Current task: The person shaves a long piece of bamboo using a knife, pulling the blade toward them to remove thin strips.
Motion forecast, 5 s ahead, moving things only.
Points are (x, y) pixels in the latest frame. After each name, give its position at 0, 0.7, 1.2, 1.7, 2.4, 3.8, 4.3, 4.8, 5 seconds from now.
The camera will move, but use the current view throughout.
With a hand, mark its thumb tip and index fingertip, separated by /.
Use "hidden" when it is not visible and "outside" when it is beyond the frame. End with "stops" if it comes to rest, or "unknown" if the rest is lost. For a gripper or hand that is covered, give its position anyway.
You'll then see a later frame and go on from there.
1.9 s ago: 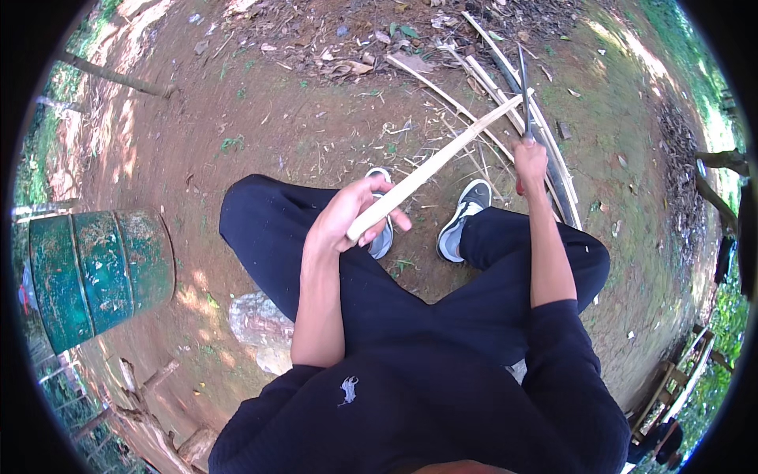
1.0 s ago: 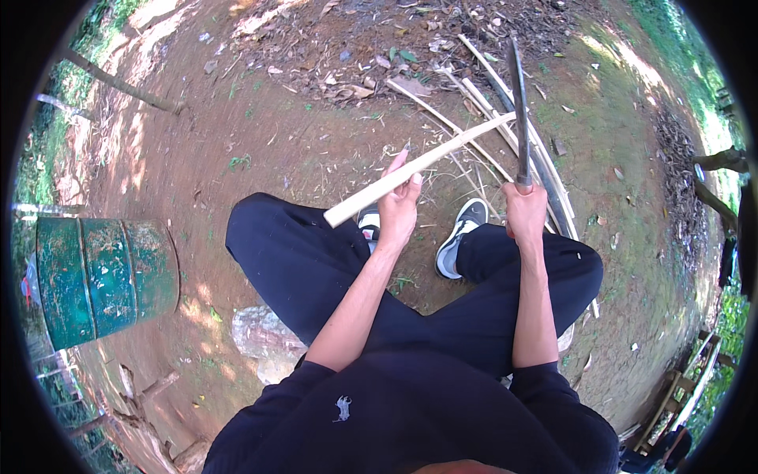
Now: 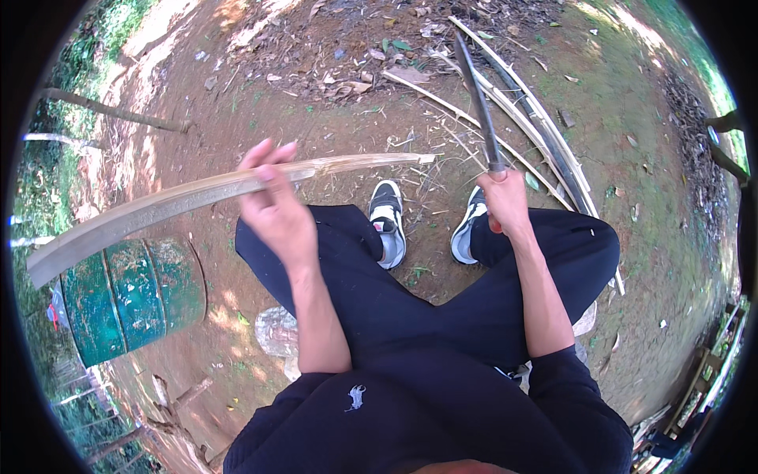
long pale bamboo slat: (267, 177) (268, 205) (320, 206) (301, 215) (283, 221) (295, 223) (300, 220) (289, 214) (291, 224)
long dark-bladed knife: (481, 109) (360, 152) (399, 142) (380, 150) (372, 169) (377, 169) (411, 156) (414, 155) (391, 168)
left hand: (265, 160)/(277, 143) (261, 177)/(299, 196) (326, 165)/(360, 173) (306, 177)/(343, 190) (290, 182)/(318, 202) (306, 181)/(331, 207) (313, 177)/(337, 203) (298, 176)/(322, 199) (304, 183)/(328, 206)
right hand: (485, 180)/(491, 191) (391, 217)/(396, 223) (422, 201)/(429, 206) (415, 214)/(421, 217) (412, 212)/(420, 212) (425, 209)/(431, 209) (431, 201)/(435, 204) stops

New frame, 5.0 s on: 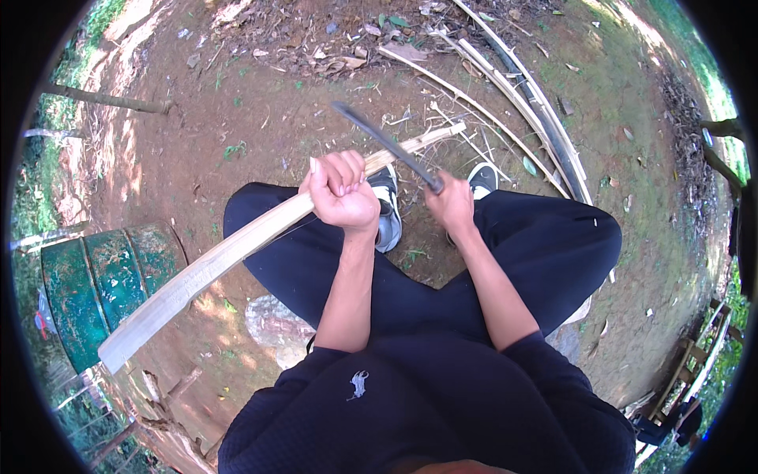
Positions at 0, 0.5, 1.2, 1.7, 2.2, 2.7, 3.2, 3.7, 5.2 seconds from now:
long pale bamboo slat: (294, 210) (301, 200) (301, 205) (297, 193) (283, 192) (292, 195) (293, 207) (275, 205) (258, 190)
long dark-bladed knife: (393, 147) (434, 138) (414, 139) (460, 138) (421, 130) (434, 130) (431, 132) (414, 134) (421, 139)
left hand: (310, 163)/(336, 190) (314, 156)/(340, 185) (318, 155)/(345, 187) (312, 152)/(338, 181) (294, 152)/(322, 180) (298, 152)/(326, 181) (307, 156)/(334, 185) (276, 161)/(312, 195) (268, 157)/(291, 191)
right hand: (438, 186)/(442, 186) (446, 179)/(449, 183) (443, 177)/(449, 182) (455, 174)/(461, 179) (440, 175)/(445, 178) (447, 171)/(451, 176) (452, 171)/(456, 175) (439, 181)/(442, 183) (436, 182)/(440, 186)

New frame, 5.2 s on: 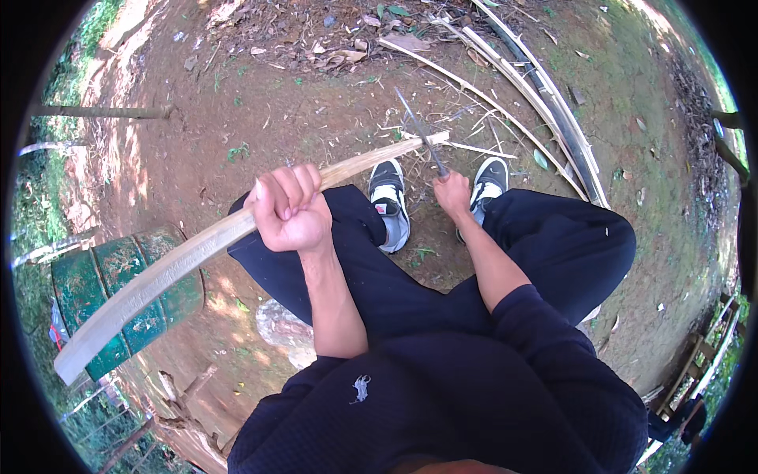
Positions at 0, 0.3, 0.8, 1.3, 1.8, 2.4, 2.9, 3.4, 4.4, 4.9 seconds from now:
long pale bamboo slat: (246, 220) (247, 212) (254, 189) (250, 191) (248, 203) (256, 213) (261, 209) (248, 207) (261, 203) (264, 196)
long dark-bladed knife: (423, 134) (431, 131) (422, 139) (440, 137) (434, 108) (464, 109) (501, 109) (455, 103) (422, 105) (433, 89)
left hand: (252, 186)/(281, 216) (241, 182)/(271, 212) (222, 173)/(249, 202) (218, 171)/(244, 201) (145, 254)/(183, 276) (155, 264)/(192, 282) (167, 244)/(201, 265) (167, 252)/(195, 264) (181, 236)/(208, 254) (180, 231)/(205, 254)
right hand: (441, 178)/(446, 182) (441, 174)/(445, 175) (450, 173)/(453, 173) (457, 176)/(460, 175) (455, 152)/(459, 154) (486, 152)/(489, 157) (507, 152)/(510, 158) (467, 137)/(472, 139) (452, 156)/(459, 153) (462, 132)/(470, 135)

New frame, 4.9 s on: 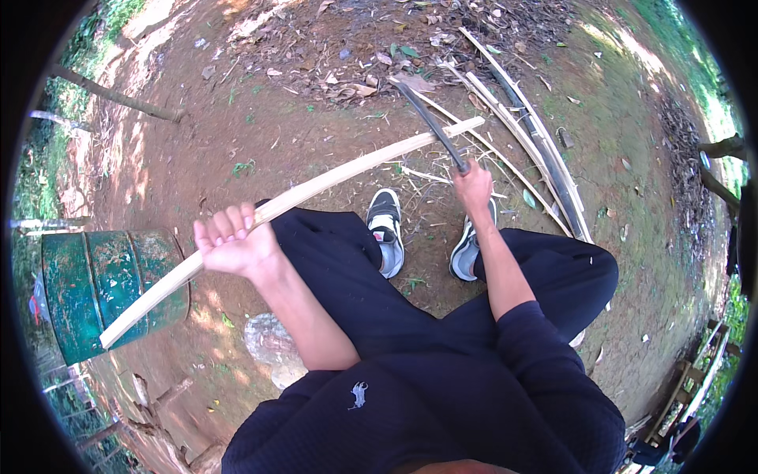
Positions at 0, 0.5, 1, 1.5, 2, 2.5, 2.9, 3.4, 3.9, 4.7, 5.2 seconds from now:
long pale bamboo slat: (282, 203) (284, 209) (281, 210) (285, 206) (290, 203) (296, 194) (294, 206) (278, 211) (285, 214) (294, 205) (288, 202)
long dark-bladed knife: (436, 128) (441, 144) (451, 144) (428, 145) (508, 144) (525, 120) (416, 143) (402, 154) (382, 174) (450, 172) (417, 171)
left hand: (196, 222)/(218, 247) (196, 219)/(225, 246) (201, 219)/(231, 248) (197, 220)/(224, 249) (195, 217)/(219, 245) (203, 214)/(235, 241) (256, 190)/(286, 221) (315, 178)/(328, 209) (314, 185)/(324, 214) (317, 176)/(329, 207) (294, 172)/(314, 202)
right hand: (458, 169)/(465, 172) (462, 186)/(466, 189) (465, 189)/(471, 191) (448, 188)/(455, 188) (502, 178)/(502, 187) (509, 163)/(509, 171) (440, 195)/(443, 196) (423, 208)/(427, 214) (416, 219)/(421, 222) (458, 215)/(459, 219) (432, 214)/(434, 220)

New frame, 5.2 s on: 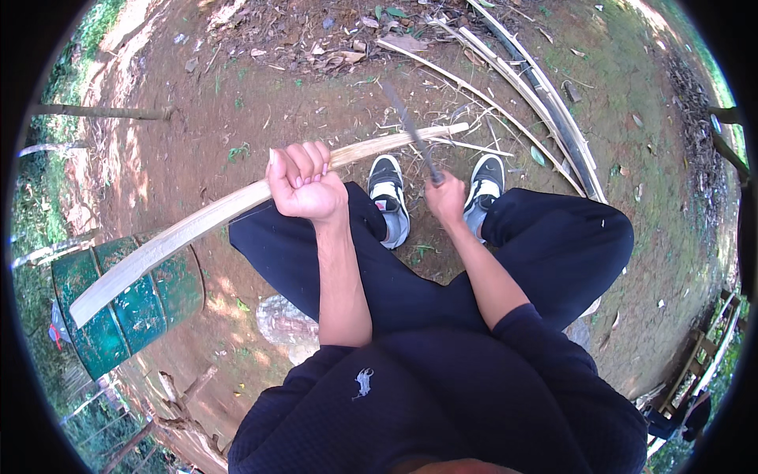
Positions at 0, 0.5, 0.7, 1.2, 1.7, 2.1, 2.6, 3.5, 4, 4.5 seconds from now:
long pale bamboo slat: (267, 190) (266, 187) (263, 188) (266, 189) (267, 192) (263, 191) (267, 184) (272, 173) (274, 173) (267, 177)
long dark-bladed knife: (413, 135) (425, 132) (435, 129) (431, 130) (446, 134) (427, 130) (450, 131) (455, 131) (449, 134) (486, 148)
left hand: (268, 157)/(294, 186) (267, 153)/(294, 182) (264, 154)/(292, 182) (249, 166)/(293, 179) (253, 166)/(295, 181) (260, 159)/(289, 184) unknown
right hand: (433, 179)/(437, 184) (439, 178)/(440, 181) (441, 177)/(446, 181) (434, 180)/(437, 182) (445, 180)/(447, 181) (442, 176)/(445, 178) (450, 175)/(455, 178) (473, 160)/(477, 164) (487, 164)/(491, 164) (505, 172)/(509, 175)

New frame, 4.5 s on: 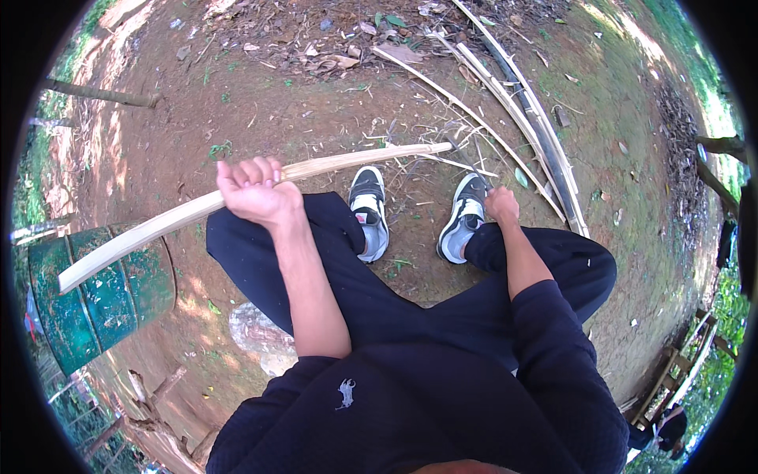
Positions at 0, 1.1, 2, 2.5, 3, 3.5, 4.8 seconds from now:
long pale bamboo slat: (252, 184) (255, 196) (323, 89) (272, 4) (284, 48) (248, 92) (251, 208)
long dark-bladed knife: (471, 166) (422, 99) (417, 60) (580, 58) (597, 71) (554, 68) (401, 147)
left hand: (215, 167)/(242, 189) (227, 176)/(265, 198) (407, 113)/(424, 91) outside (349, 9)/(362, 9) (295, 55)/(341, 77) (344, 150)/(359, 182)
right hand: (488, 191)/(492, 194) (449, 162)/(461, 155) (445, 133)/(464, 115) (545, 116)/(549, 110) (556, 117)/(553, 125) (523, 120)/(521, 134) (416, 206)/(422, 213)

